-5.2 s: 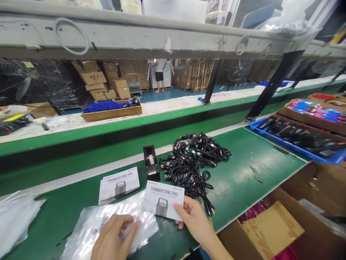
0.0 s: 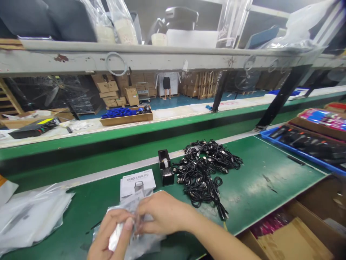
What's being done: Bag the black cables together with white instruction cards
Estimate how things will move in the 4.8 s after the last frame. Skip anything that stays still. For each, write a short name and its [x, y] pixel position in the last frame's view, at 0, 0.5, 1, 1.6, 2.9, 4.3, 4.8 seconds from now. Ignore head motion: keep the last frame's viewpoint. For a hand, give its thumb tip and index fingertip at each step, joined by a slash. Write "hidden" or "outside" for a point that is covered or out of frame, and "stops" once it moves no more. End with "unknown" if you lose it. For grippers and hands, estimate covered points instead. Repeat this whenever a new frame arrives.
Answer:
white instruction card: [131, 230] [139, 249] [146, 243] [149, 230] [150, 228] [134, 240] hidden
clear plastic bag: [129, 224] [139, 244] [147, 232] [150, 226] [150, 227] [135, 240] hidden
coiled black cable: hidden outside [143, 247] [150, 233] [152, 235] [136, 248] hidden
right hand: [137, 234]/[139, 227] [150, 254]/[152, 250] [166, 212]/[164, 215] [157, 199]/[153, 196] [172, 168]/[171, 170] [152, 239]/[164, 238] [142, 193]/[143, 187]

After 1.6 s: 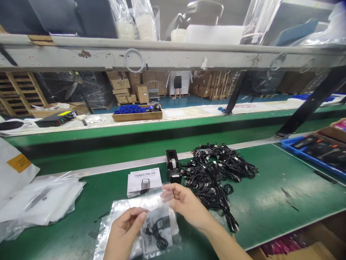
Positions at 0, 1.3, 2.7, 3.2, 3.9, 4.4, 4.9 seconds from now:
white instruction card: [156, 230] [156, 228] [140, 236] hidden hidden hidden hidden
clear plastic bag: [157, 225] [156, 226] [140, 236] hidden hidden hidden hidden
coiled black cable: [157, 233] [157, 235] [141, 245] hidden hidden hidden hidden
white instruction card: hidden hidden hidden [142, 181] [145, 220] [189, 213] [183, 215]
clear plastic bag: hidden hidden hidden [137, 227] [137, 227] [137, 219] [136, 221]
left hand: [148, 211]/[147, 212] [149, 211]/[148, 209] [134, 224]/[134, 219] unknown
right hand: [165, 199]/[161, 195] [181, 169]/[180, 171] [156, 239]/[168, 240] [149, 191]/[150, 185] [155, 218]/[153, 196] [197, 214]/[194, 212] [191, 217]/[189, 210]

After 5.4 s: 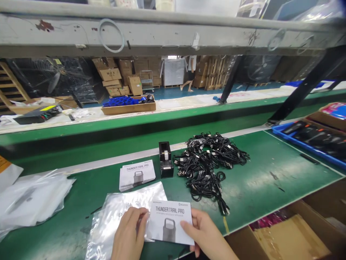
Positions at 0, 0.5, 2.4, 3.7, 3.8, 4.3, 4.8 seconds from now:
white instruction card: [170, 222] [172, 218] [134, 207] [136, 209] [136, 209] [131, 210] [130, 222]
clear plastic bag: [129, 214] [130, 214] [138, 208] [138, 209] [138, 209] [135, 211] [133, 216]
coiled black cable: hidden hidden [221, 192] [158, 210] [157, 210] [143, 214] [130, 220]
left hand: [147, 214]/[148, 215] [149, 217]/[150, 218] [155, 217]/[154, 219] [148, 215]/[147, 218] [149, 216]/[147, 218] [148, 213]/[148, 215] [117, 203]/[117, 196]
right hand: [177, 220]/[177, 219] [179, 217]/[177, 217] [216, 187]/[216, 184] [170, 211]/[164, 212] [169, 211]/[163, 212] [151, 208]/[145, 209] [121, 223]/[126, 216]

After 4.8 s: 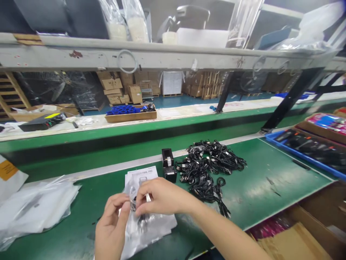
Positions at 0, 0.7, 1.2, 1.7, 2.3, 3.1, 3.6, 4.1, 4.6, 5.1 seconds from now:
clear plastic bag: [143, 217] [146, 219] [148, 218] [149, 219] [148, 220] [139, 222] hidden hidden hidden hidden
coiled black cable: [142, 219] [146, 225] [149, 220] [152, 221] [151, 224] [141, 226] hidden hidden hidden hidden
left hand: [130, 203]/[128, 198] [138, 208]/[140, 208] [134, 206]/[135, 201] [146, 205]/[145, 210] [143, 206]/[144, 203] [135, 215]/[136, 210] unknown
right hand: [136, 220]/[140, 215] [166, 191]/[164, 194] [160, 194]/[151, 198] [174, 172]/[169, 169] [169, 181]/[170, 188] [148, 220]/[161, 232] [145, 192]/[143, 181] [147, 179]/[146, 182] [137, 196]/[137, 187] [136, 188]/[140, 188]

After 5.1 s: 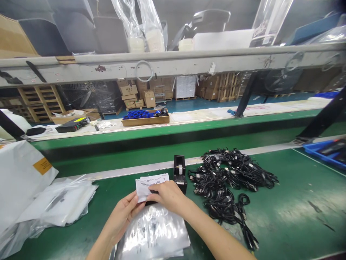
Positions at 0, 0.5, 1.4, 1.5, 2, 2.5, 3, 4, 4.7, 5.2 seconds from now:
white instruction card: [150, 189] [149, 204] [202, 222] [197, 223] [197, 224] [193, 225] [194, 250] [185, 240] [165, 230] [153, 224]
clear plastic bag: [154, 233] [154, 233] [154, 227] [154, 227] [153, 230] [155, 229] [158, 227] [162, 224] [164, 223] [166, 222]
coiled black cable: hidden hidden hidden hidden hidden hidden hidden hidden [224, 219] [206, 234]
left hand: [140, 193]/[146, 186] [136, 198]/[137, 194] [167, 226]/[167, 236] [167, 227]/[168, 237] [170, 228]/[169, 237] [170, 231]/[170, 242] [169, 234]/[168, 230] [177, 241]/[177, 243] unknown
right hand: [148, 196]/[152, 196] [155, 214]/[147, 200] [210, 218]/[205, 221] [207, 219]/[201, 220] [206, 221]/[200, 219] [203, 224]/[197, 221] [204, 242]/[202, 259] [201, 243]/[201, 256] [217, 223]/[223, 225] [212, 244]/[207, 237]

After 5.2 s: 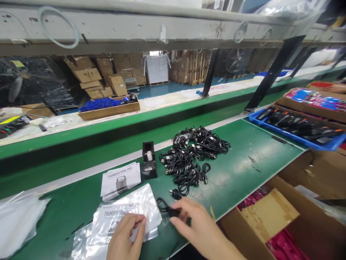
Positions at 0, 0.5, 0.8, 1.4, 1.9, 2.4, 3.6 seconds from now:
white instruction card: [119, 220] [120, 223] [109, 231] outside [115, 245] [124, 239] [128, 231]
clear plastic bag: [126, 217] [124, 220] [114, 226] outside [115, 242] [124, 237] [128, 229]
coiled black cable: [171, 210] [147, 216] [110, 230] outside [116, 251] [123, 247] [129, 239]
left hand: [146, 222]/[146, 223] [140, 222]/[138, 221] [122, 222]/[121, 222] [87, 247]/[102, 240] [101, 226]/[112, 218] [107, 224]/[112, 216] [119, 218]/[123, 217]
right hand: [176, 217]/[172, 213] [151, 223]/[151, 218] [124, 227]/[128, 234] outside/[95, 259] [130, 208]/[133, 212] [137, 203]/[127, 209] [149, 164]/[151, 168]

